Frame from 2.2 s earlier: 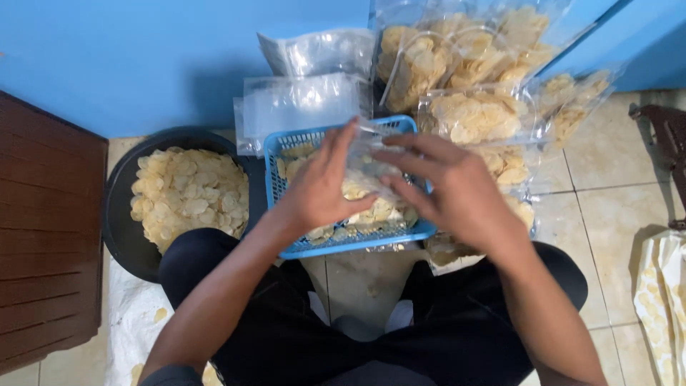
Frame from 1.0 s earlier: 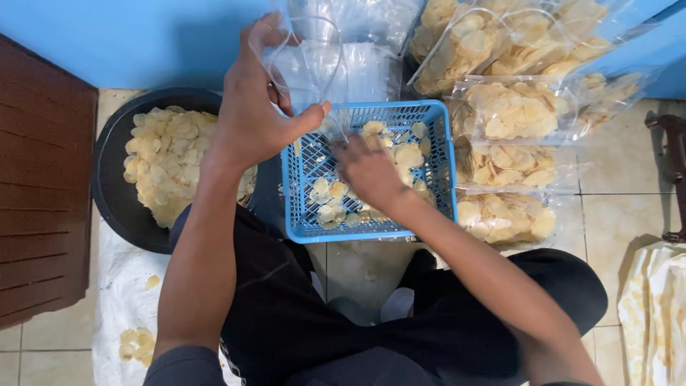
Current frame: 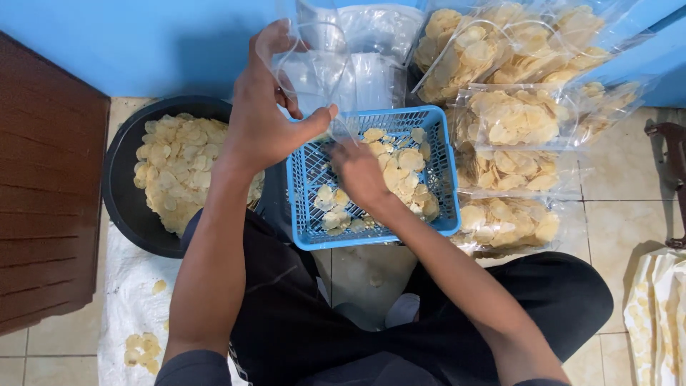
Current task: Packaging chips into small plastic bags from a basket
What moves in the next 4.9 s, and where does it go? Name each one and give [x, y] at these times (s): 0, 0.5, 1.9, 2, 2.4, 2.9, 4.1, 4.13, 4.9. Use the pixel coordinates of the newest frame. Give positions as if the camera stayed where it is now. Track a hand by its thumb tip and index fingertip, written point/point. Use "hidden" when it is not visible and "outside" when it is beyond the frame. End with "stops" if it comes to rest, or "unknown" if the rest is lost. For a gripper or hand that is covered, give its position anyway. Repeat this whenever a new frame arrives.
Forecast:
clear plastic bag: [317, 75] [319, 77] [357, 146] [358, 145] [359, 140] [363, 141] [372, 138] [372, 139] [366, 136]
left hand: [327, 113]/[287, 27] [332, 118]/[295, 35] [346, 179]/[352, 103] [348, 177]/[353, 96] [350, 175]/[352, 92] [353, 173]/[353, 97] [359, 174]/[363, 92] [358, 175]/[362, 93] [354, 173]/[357, 91]
right hand: [339, 168]/[329, 146] [324, 163]/[311, 140] [424, 178]/[408, 159] [425, 172]/[411, 159] [413, 175]/[415, 173] [398, 175]/[402, 174] [421, 110]/[425, 125] [429, 107]/[432, 122] [389, 178]/[384, 164]

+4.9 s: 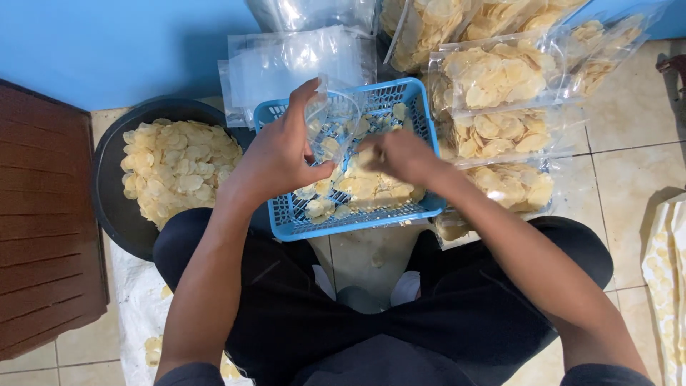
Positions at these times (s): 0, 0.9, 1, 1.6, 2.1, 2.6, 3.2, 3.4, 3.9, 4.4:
small pinch of yellow chips: [368, 158] [345, 127] hidden hidden hidden hidden hidden hidden hidden hidden
pale yellow chip: hidden hidden hidden hidden hidden hidden hidden hidden [384, 121] [345, 87]
right hand: [370, 164]/[365, 151] [370, 100]/[370, 74] [384, 89]/[378, 74] [379, 145]/[374, 145] [389, 141]/[390, 148] [400, 129]/[392, 127] [387, 135]/[388, 123] [384, 144]/[387, 140] [398, 124]/[397, 120] [358, 85]/[364, 86]

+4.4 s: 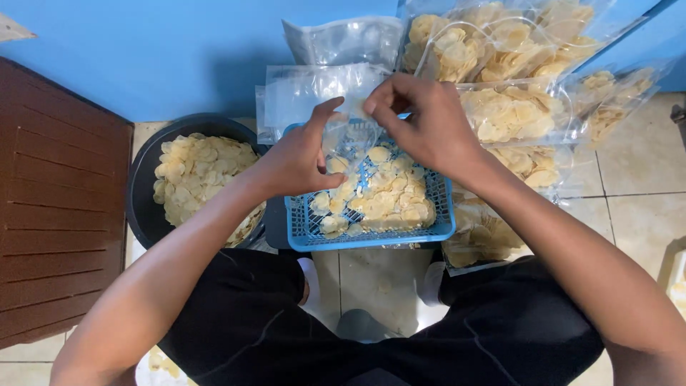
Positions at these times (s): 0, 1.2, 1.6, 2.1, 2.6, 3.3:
left hand: [339, 183]/[338, 99] [329, 180]/[324, 92] [330, 183]/[326, 96] [338, 183]/[340, 99] [333, 180]/[333, 94] [335, 177]/[335, 93]
right hand: [371, 106]/[377, 108] [389, 181]/[375, 171] [393, 114]/[394, 113] [398, 107]/[382, 82] [385, 213]/[362, 192] [398, 156]/[398, 160]

